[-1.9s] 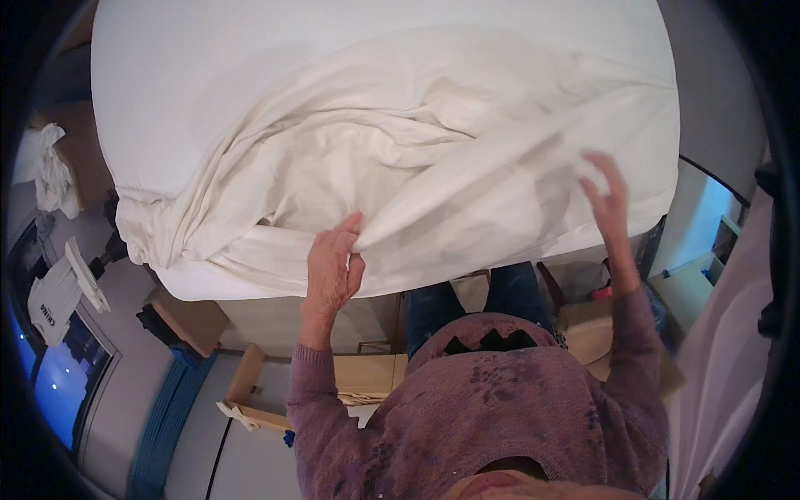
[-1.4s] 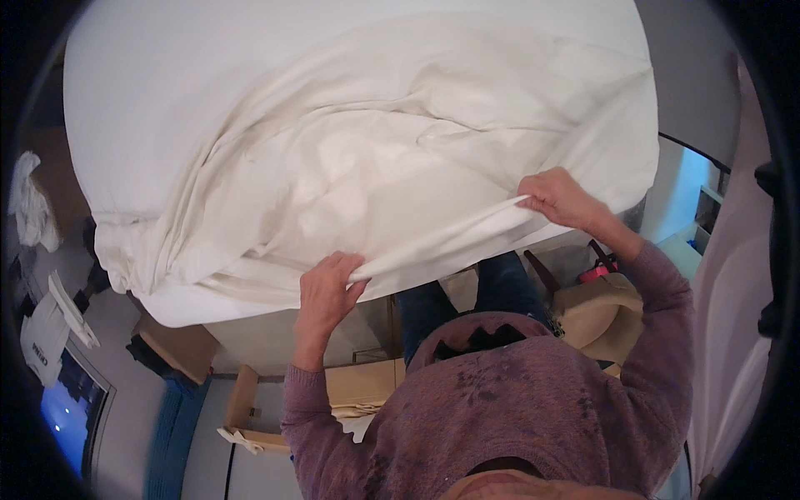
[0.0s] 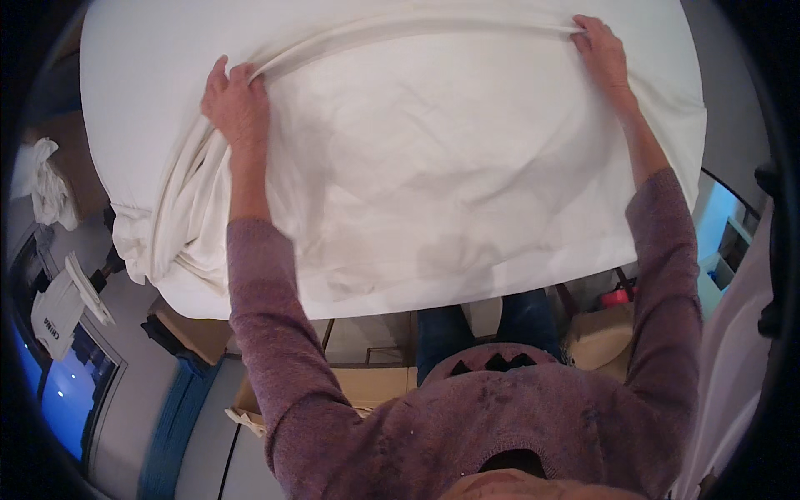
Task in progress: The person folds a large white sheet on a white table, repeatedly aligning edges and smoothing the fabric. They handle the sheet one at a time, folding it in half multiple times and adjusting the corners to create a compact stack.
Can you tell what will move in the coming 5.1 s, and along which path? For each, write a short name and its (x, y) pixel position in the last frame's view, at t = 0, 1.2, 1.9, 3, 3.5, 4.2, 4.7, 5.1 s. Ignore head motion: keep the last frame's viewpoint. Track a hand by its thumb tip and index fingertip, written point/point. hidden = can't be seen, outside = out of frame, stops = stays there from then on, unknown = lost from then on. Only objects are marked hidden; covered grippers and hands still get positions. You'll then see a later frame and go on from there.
large white sheet: (412, 144) (314, 182) (324, 201) (238, 222) (218, 240) (202, 244) (205, 235) (204, 226)
left hand: (251, 83)/(245, 68) (188, 275)/(193, 258) (270, 284)/(279, 294) (275, 283)/(288, 277) (188, 277)/(192, 280) (194, 267)/(202, 272) (211, 298)/(215, 298) (211, 316)/(214, 315)
right hand: (583, 30)/(582, 12) (490, 112)/(470, 86) (504, 108)/(504, 94) (264, 224)/(248, 210) (266, 232)/(251, 217) (204, 263)/(214, 258) (195, 232)/(204, 225) (201, 234)/(209, 226)

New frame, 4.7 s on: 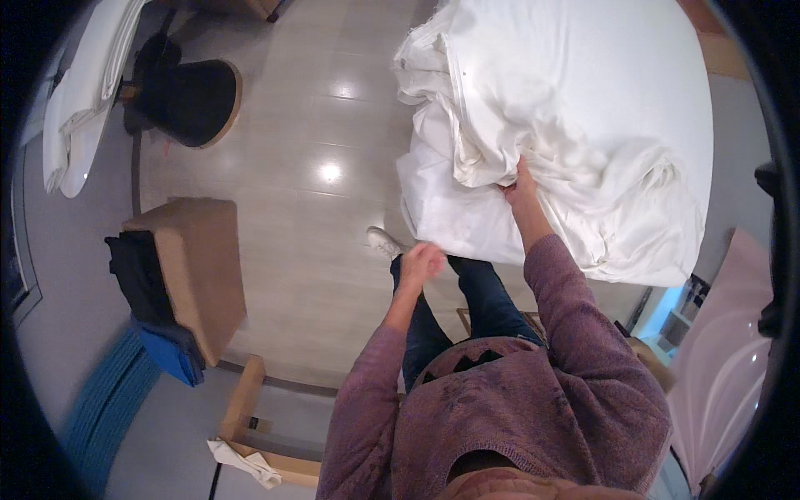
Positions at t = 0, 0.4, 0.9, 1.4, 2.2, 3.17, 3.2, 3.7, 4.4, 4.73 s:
large white sheet: (538, 169) (540, 159) (536, 156) (571, 171) (545, 78) (507, 79) (509, 78) (522, 106) (573, 71) (610, 101)
left hand: (435, 247)/(436, 251) (351, 281)/(352, 283) (307, 198)/(310, 201) (284, 105)/(285, 109) outside outside outside outside unknown
right hand: (521, 154)/(512, 154) (520, 161)/(512, 160) (506, 174)/(488, 169) (511, 227)/(511, 227) (457, 136)/(446, 138) (373, 161)/(382, 172) (368, 167)/(380, 177) (334, 261)/(335, 277) (469, 204)/(461, 197) (601, 149)/(591, 147)

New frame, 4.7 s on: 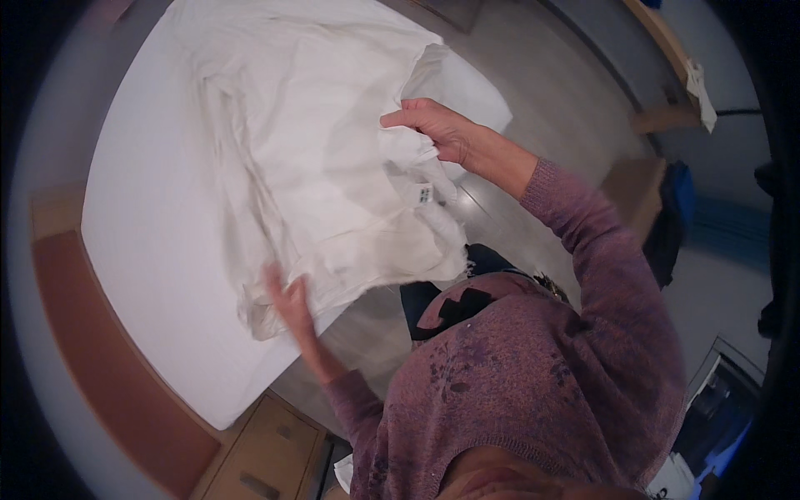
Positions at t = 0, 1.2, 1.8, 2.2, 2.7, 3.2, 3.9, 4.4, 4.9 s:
large white sheet: (325, 156) (374, 158) (351, 194) (326, 234) (326, 247) (335, 265) (335, 260) (338, 257) (341, 262)
left hand: (294, 285)/(257, 270) (340, 201)/(354, 176) (377, 215)/(384, 184) (398, 222)/(416, 201) (413, 229)/(444, 220) (403, 217)/(429, 227) (469, 271)/(422, 208) (461, 236)/(385, 210) (433, 249)/(402, 237)
right hand: (381, 120)/(378, 122) (493, 130)/(455, 110) (416, 155)/(426, 142) (423, 183)/(406, 174) (460, 169)/(442, 170) (422, 194)/(401, 201) (460, 117)/(448, 124) (442, 119)/(430, 123) (449, 138)/(438, 145)

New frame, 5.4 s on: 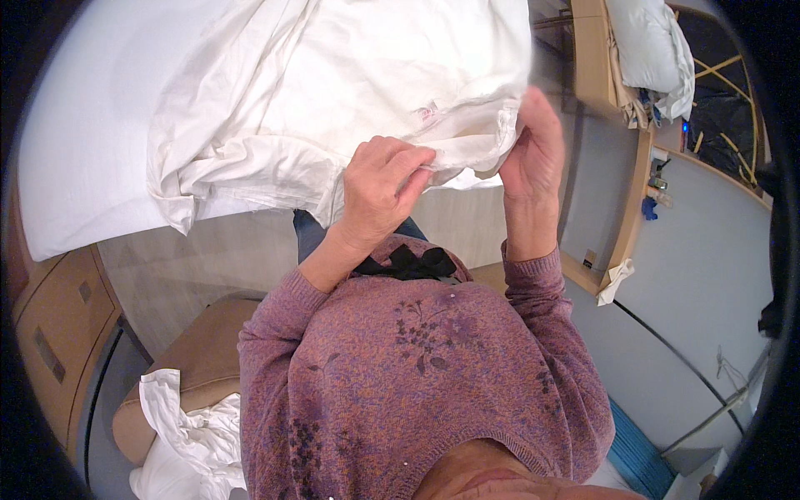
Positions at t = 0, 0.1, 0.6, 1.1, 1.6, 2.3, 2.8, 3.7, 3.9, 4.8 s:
large white sheet: (338, 94) (339, 95) (336, 101) (342, 101) (353, 102) (359, 127) (351, 147) (356, 139) (359, 141) (344, 130)
left hand: (426, 171)/(427, 153) (421, 171)/(419, 159) (399, 172)/(400, 187) (400, 159)/(402, 177) (261, 171)/(265, 179) (140, 292)/(142, 295) (136, 325)/(138, 330) (308, 209)/(311, 206) (332, 204)/(339, 203) (239, 239)/(248, 256)
right hand: (527, 98)/(519, 92) (526, 99)/(518, 91) (487, 110)/(480, 111) (478, 118)/(470, 121) (561, 130)/(550, 134) (632, 139)/(621, 129) (641, 156)/(628, 144) (683, 149)/(688, 135) (680, 137)/(680, 122) (615, 127)/(617, 120)

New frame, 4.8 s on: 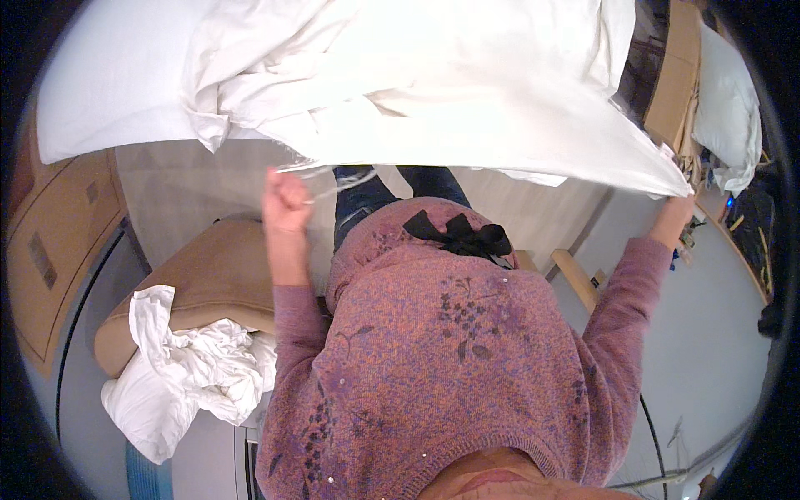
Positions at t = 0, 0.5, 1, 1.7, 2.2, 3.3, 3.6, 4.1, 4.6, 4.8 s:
large white sheet: (419, 81) (410, 103) (409, 83) (419, 74) (414, 75) (507, 43) (525, 47) (511, 41) (496, 40) (490, 37)
left hand: (270, 168)/(275, 188) (172, 248)/(174, 251) (274, 177)/(276, 176) (361, 153)/(362, 154) (276, 174)/(275, 178) (236, 142)/(248, 137) (343, 109)/(357, 111) (584, 138)/(582, 122) (592, 152)/(586, 143) (588, 141)/(579, 140)
right hand: (677, 178)/(681, 172) (695, 222)/(701, 219) (717, 218)/(722, 213) (746, 197)/(749, 194) (733, 194)/(737, 200) (736, 176)/(731, 166) (723, 199)/(715, 192) (681, 179)/(666, 179) (646, 154)/(631, 150) (633, 139)/(620, 137)

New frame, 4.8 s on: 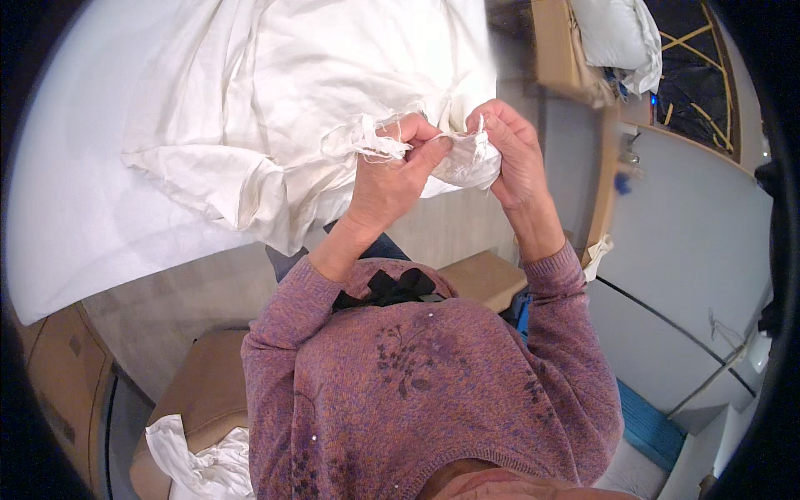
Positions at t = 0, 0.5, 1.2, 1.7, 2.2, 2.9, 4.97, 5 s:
large white sheet: (312, 100) (310, 98) (316, 108) (316, 118) (317, 123) (322, 123) (275, 169) (274, 170)
left hand: (447, 142)/(440, 146) (411, 132)/(407, 130) (289, 125)/(302, 133) (351, 157)/(360, 153) (372, 158)/(369, 178) (242, 145)/(239, 165) (119, 414)/(131, 421) (119, 415)/(131, 422)
right hand: (491, 113)/(477, 120) (459, 121)/(448, 125) (477, 130)/(464, 137) (467, 149)/(456, 153) (458, 153)/(448, 159) (461, 155)/(452, 163) (627, 85)/(632, 89) (631, 87)/(636, 90)

